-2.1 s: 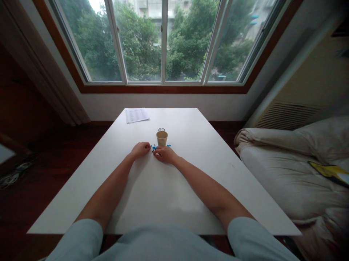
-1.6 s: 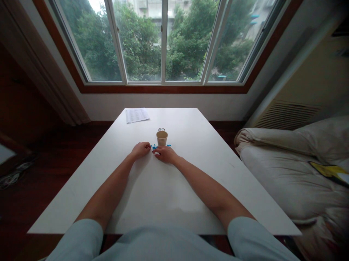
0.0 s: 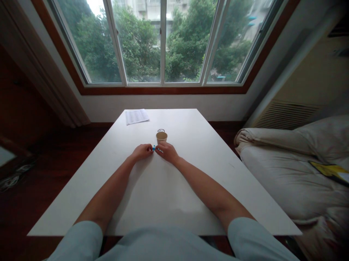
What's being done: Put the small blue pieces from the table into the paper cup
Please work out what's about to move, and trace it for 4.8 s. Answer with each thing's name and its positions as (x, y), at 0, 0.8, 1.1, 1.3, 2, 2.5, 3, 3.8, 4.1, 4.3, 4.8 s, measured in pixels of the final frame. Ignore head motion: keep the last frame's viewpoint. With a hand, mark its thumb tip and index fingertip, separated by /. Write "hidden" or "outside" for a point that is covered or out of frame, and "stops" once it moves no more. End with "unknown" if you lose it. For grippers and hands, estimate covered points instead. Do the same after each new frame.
left hand: (152, 152)/(152, 152) (153, 153)/(155, 154) (156, 149)/(157, 150) (156, 144)/(155, 144) (159, 138)/(159, 137) (159, 137)/(159, 137) (158, 138)/(158, 139) (153, 152)/(157, 150) stops
right hand: (156, 150)/(156, 150) (168, 138)/(167, 137) (169, 138)/(168, 137) (171, 138)/(169, 136) (170, 138)/(168, 137) (170, 138)/(168, 137) (171, 138)/(168, 137) (159, 152)/(159, 152) (159, 155)/(157, 154) (159, 155)/(158, 155) (159, 150)/(158, 150)

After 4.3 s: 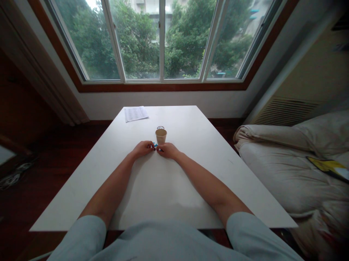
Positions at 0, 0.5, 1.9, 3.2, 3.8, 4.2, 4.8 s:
small dark piece: (155, 149) (155, 149) (155, 149) (153, 145) (155, 138) (158, 130) hidden
left hand: (154, 149)/(155, 148) (153, 149)/(155, 148) (154, 151)/(156, 148) (154, 145)/(155, 144) (152, 139)/(155, 139) (155, 138)/(158, 132) (149, 139)/(151, 135)
right hand: (159, 152)/(157, 151) (159, 147)/(158, 147) (166, 137)/(163, 133) (160, 151)/(159, 150) (159, 153)/(158, 153) (159, 153)/(157, 152) (158, 147)/(157, 146)

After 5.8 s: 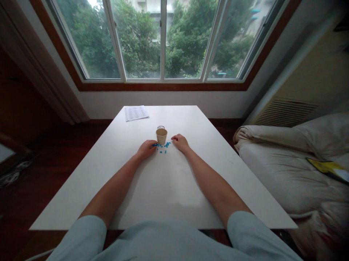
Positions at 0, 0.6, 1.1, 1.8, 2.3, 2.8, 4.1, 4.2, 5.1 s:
right hand: (174, 139)/(171, 139) (167, 145)/(165, 145) (169, 144)/(166, 144) (167, 146)/(164, 147) (168, 148)/(165, 150) (167, 148)/(163, 149) (169, 149)/(166, 148) (168, 150)/(166, 148) (168, 143)/(167, 142)

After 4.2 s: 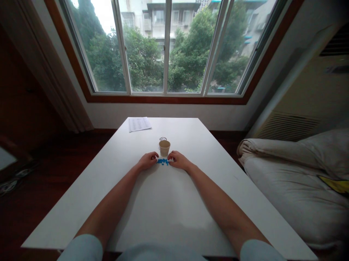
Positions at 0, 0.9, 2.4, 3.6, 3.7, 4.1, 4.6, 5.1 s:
left hand: (156, 161)/(159, 158) (156, 158)/(157, 159) (156, 151)/(157, 150) (153, 149)/(156, 146) (154, 152)/(157, 150) (157, 159)/(159, 159) (157, 160)/(161, 160) (159, 160)/(162, 161)
right hand: (171, 163)/(168, 161) (171, 156)/(169, 155) (175, 151)/(173, 150) (171, 160)/(170, 160) (171, 159)/(171, 159) (175, 152)/(173, 152) (173, 152)/(169, 146) (171, 153)/(168, 146)

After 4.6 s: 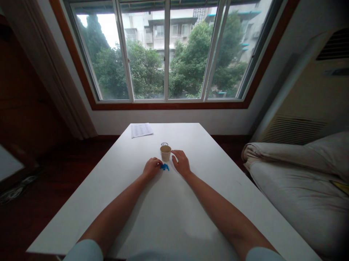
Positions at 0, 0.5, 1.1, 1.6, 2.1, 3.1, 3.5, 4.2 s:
right hand: (174, 156)/(170, 151) (172, 157)/(170, 151) (168, 169)/(169, 167) (170, 166)/(168, 166) (170, 163)/(168, 163) (173, 160)/(169, 160) (170, 159)/(166, 153) (169, 159)/(166, 152)

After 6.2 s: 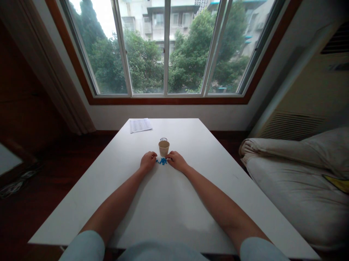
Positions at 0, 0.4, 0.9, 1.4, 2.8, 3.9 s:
left hand: (154, 157)/(157, 156) (153, 159)/(158, 158) (156, 162)/(159, 161) (158, 163)/(159, 162) (157, 160)/(160, 160) (155, 158)/(157, 157)
right hand: (169, 160)/(165, 159) (168, 161)/(166, 160) (169, 158)/(168, 158) (172, 154)/(168, 154) (171, 152)/(169, 147) (168, 163)/(167, 163)

